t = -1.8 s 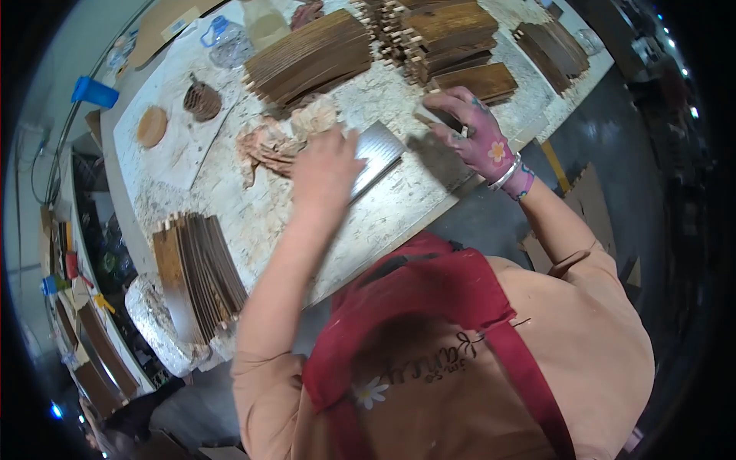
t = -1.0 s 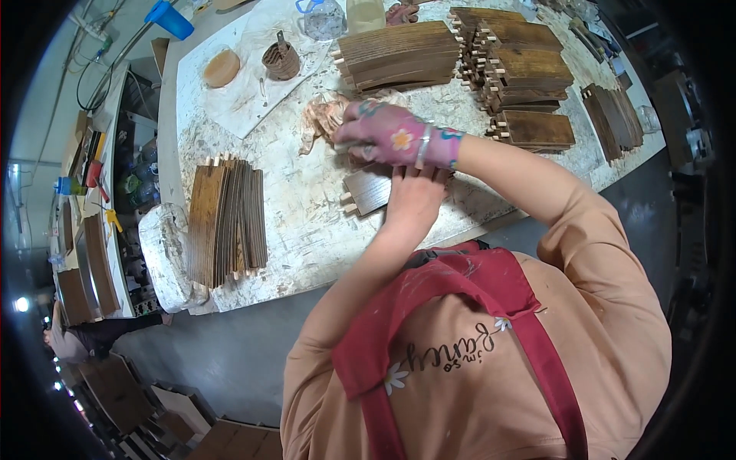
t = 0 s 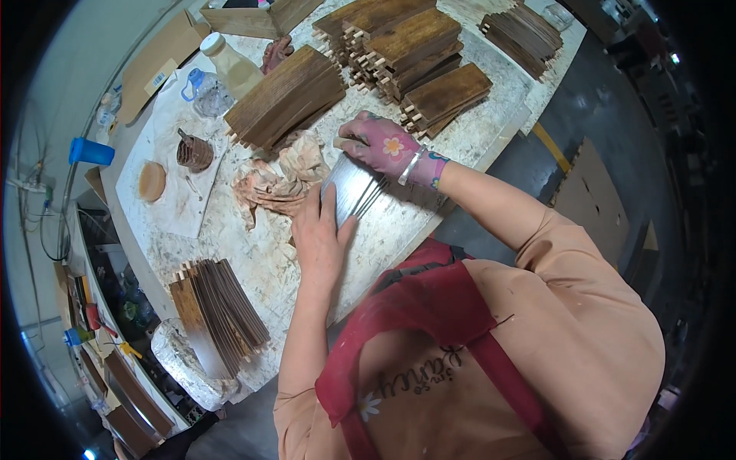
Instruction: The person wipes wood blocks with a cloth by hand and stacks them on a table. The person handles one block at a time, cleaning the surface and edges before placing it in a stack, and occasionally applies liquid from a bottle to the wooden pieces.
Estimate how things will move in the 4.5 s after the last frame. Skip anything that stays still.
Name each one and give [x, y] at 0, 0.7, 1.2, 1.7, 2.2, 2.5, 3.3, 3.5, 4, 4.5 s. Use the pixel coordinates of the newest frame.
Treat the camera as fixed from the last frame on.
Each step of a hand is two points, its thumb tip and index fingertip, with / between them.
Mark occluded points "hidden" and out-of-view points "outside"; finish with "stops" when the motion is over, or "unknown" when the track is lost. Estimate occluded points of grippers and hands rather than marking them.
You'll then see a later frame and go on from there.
sanding sponge block: [354, 147] hidden hidden hidden [341, 138] [400, 139] [406, 197] [348, 254] [416, 159] [409, 160]
brown wooden slat with tabs: [343, 193] [342, 201] [347, 191] [347, 190] [340, 203] [189, 304] [187, 319] stops
brown wooden slat with tabs: hidden hidden hidden hidden hidden [340, 209] [343, 202] [342, 203] [344, 207] [351, 197]
left hand: [352, 221]/[328, 186] [361, 225]/[358, 201] [382, 225]/[364, 205] [387, 224]/[373, 200] [354, 226]/[327, 192] [210, 316]/[168, 301] [332, 204]/[324, 183] [330, 197]/[329, 183] [330, 199]/[325, 183] [382, 196]/[359, 168]
right hand: [348, 148]/[340, 139] [305, 227]/[304, 223] [321, 255]/[310, 252] [311, 242]/[296, 242] [344, 142]/[334, 131] [404, 132]/[392, 122] [400, 212]/[390, 192] [354, 263]/[340, 256] [414, 165]/[411, 149] [314, 275]/[307, 248]

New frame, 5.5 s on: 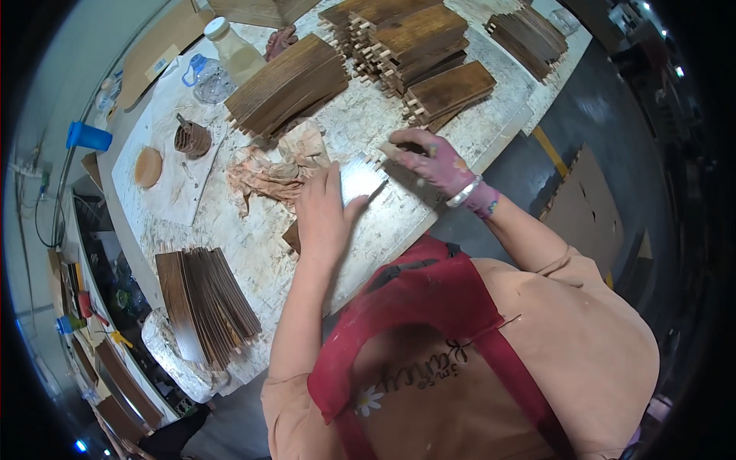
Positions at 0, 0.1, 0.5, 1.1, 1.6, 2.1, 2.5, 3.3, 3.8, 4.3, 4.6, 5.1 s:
sanding sponge block: [399, 154] [385, 156] [410, 194] [393, 173] [377, 153] [311, 235] [315, 244] [315, 209] [315, 212] [314, 213] [315, 213] [316, 219]
cotton swab: [187, 175] [187, 175] [187, 175] [187, 175] [187, 175] [187, 175] [192, 181] [239, 206] [273, 248] [272, 245] [260, 238] [260, 231]
brown wooden slat with tabs: [343, 198] [342, 199] [342, 201] [324, 220] [331, 210] [336, 195] [346, 194] [336, 207] [329, 214] [329, 213] [329, 213] [336, 205]
left hand: [358, 200]/[333, 166] [366, 212]/[337, 170] [361, 207]/[337, 171] [367, 215]/[368, 192] [244, 177]/[240, 170] [172, 178]/[175, 182] [192, 175]/[186, 182] [230, 205]/[228, 206] [277, 249]/[271, 251] [275, 247]/[271, 251] [261, 238]/[257, 242] [258, 235]/[255, 236]
right hand: [395, 156]/[393, 141] [376, 163]/[377, 140] [409, 196]/[403, 181] [322, 204]/[316, 195] [382, 140]/[364, 142] [303, 241]/[305, 242] [314, 259]/[303, 245] [317, 204]/[303, 201] [317, 206]/[304, 203] [315, 210]/[301, 205] [317, 209]/[302, 206] [314, 224]/[301, 216]

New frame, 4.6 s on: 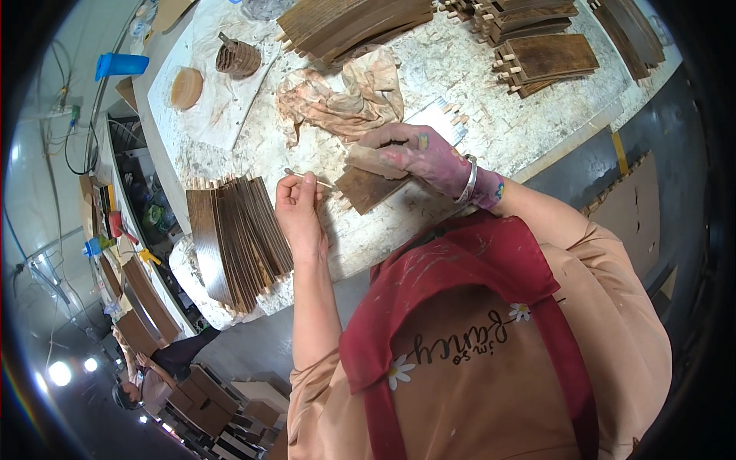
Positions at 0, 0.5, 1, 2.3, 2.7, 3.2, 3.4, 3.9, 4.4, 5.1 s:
sanding sponge block: [376, 161] [376, 167] [369, 188] [471, 118] [404, 167] [393, 187] [392, 184] [407, 125] stops
stained beige cloth: [340, 98] [340, 98] [340, 98] [340, 98] [355, 96] [458, 77] [407, 48] [330, 131] [304, 164] [291, 155]
cotton swab: [308, 178] [309, 170] [404, 85] [243, 89] hidden hidden hidden hidden hidden hidden
brown wooden slat with tabs: [393, 164] [401, 156] [416, 143] [409, 155] [405, 154] [409, 155] [409, 148] [387, 166] [381, 167] [377, 165]
left hand: [309, 174]/[304, 178] [306, 170]/[302, 171] [394, 85]/[393, 84] [248, 97]/[240, 96] [344, 117]/[317, 99] [427, 114]/[421, 93] [378, 81]/[371, 78] [324, 155]/[320, 151] [311, 176]/[301, 167] [301, 176]/[288, 166]
right hand: [381, 159]/[362, 149] [373, 173]/[358, 160] [365, 198]/[356, 180] [479, 116]/[449, 101] [405, 172]/[394, 156] [389, 205]/[376, 181] [385, 202]/[375, 179] [416, 121]/[396, 109] stops

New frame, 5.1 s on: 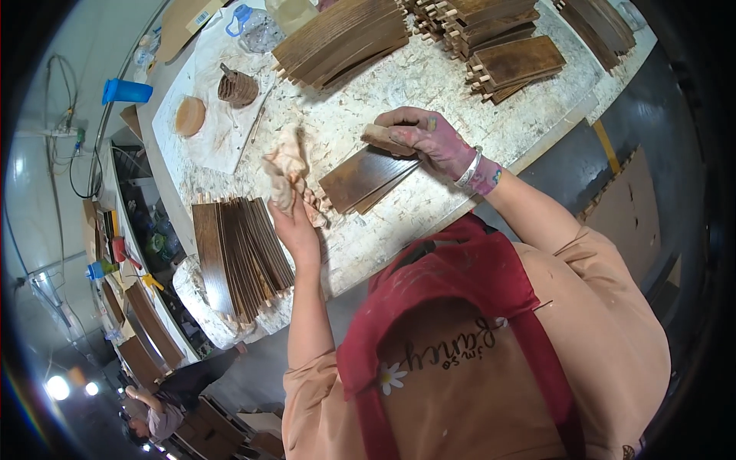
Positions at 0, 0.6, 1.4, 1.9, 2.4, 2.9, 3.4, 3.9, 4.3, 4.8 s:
sanding sponge block: [389, 139] [398, 123] [472, 119] [450, 122] [355, 217] [423, 178] [393, 124] [434, 121] [472, 126] [434, 108]
stained beige cloth: [289, 169] [283, 124] [306, 132] stops
brown wooden slat with tabs: [366, 175] [367, 173] [376, 148] [338, 161] [361, 156] [326, 151] [354, 157] [185, 234] [207, 245] [206, 259]
left hand: [299, 192]/[286, 184] [302, 147]/[268, 130] [375, 177]/[359, 143] [292, 152]/[350, 133] [320, 136]/[375, 133] [282, 148]/[340, 127] [378, 182]/[343, 138] [222, 260]/[172, 236] [236, 251]/[191, 233] [406, 183]/[392, 146]
right hand: [392, 133]/[377, 124] [408, 116]/[391, 108] [482, 107]/[463, 101] [459, 122]/[444, 106] [384, 228]/[354, 218] [441, 196]/[418, 176] [395, 146]/[386, 106] [433, 121]/[424, 104] [476, 119]/[461, 113] [427, 112]/[430, 97]

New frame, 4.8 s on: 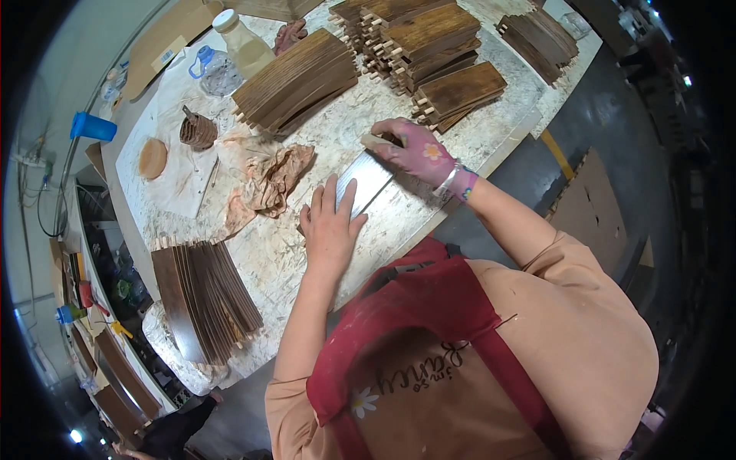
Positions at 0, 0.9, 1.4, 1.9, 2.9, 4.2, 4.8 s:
sanding sponge block: [382, 145] [354, 221] [318, 211] [283, 200] [375, 160] hidden [355, 108]
brown wooden slat with tabs: [354, 190] [352, 194] [345, 197] [332, 217] [354, 198] [350, 193] [336, 209]
left hand: [361, 218]/[345, 185] [336, 194]/[337, 177] [395, 198]/[378, 169] [386, 203]/[370, 173] [368, 217]/[339, 179] [371, 211]/[364, 197] [349, 232]/[331, 198]
right hand: [375, 149]/[377, 134] [367, 225]/[356, 219] [344, 241]/[317, 225] [301, 201]/[284, 191] [368, 169]/[369, 156] [322, 257]/[312, 251] [361, 112]/[352, 97]

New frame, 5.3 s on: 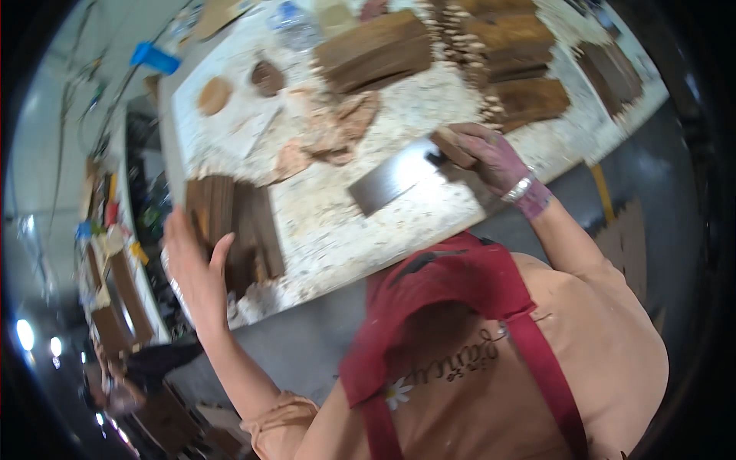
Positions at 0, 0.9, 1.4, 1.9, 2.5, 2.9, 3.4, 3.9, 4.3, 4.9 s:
sanding sponge block: [452, 147] [372, 223] [483, 151] [484, 145] [486, 136] [428, 134] [432, 132] [435, 130] [447, 119] [467, 100]
brown wooden slat with tabs: [397, 175] [406, 169] [409, 169] [410, 163] [408, 181] [406, 177] [387, 200] [399, 180] [410, 168] [315, 190]
left hand: [220, 231]/[180, 204] [390, 178]/[394, 153] [391, 175]/[392, 149] [444, 193]/[427, 161] [394, 176]/[390, 159] [415, 195]/[405, 157] [423, 202]/[428, 176] [432, 201]/[432, 183] [441, 212]/[434, 197] [325, 223]/[295, 183]
right hand: [459, 135]/[447, 133] [388, 232]/[365, 225] [483, 157]/[477, 145] [363, 209]/[356, 200] [483, 139]/[477, 126] [420, 137]/[420, 123] [375, 178]/[379, 169] [438, 127]/[429, 123] [367, 221]/[362, 210] [472, 97]/[464, 82]

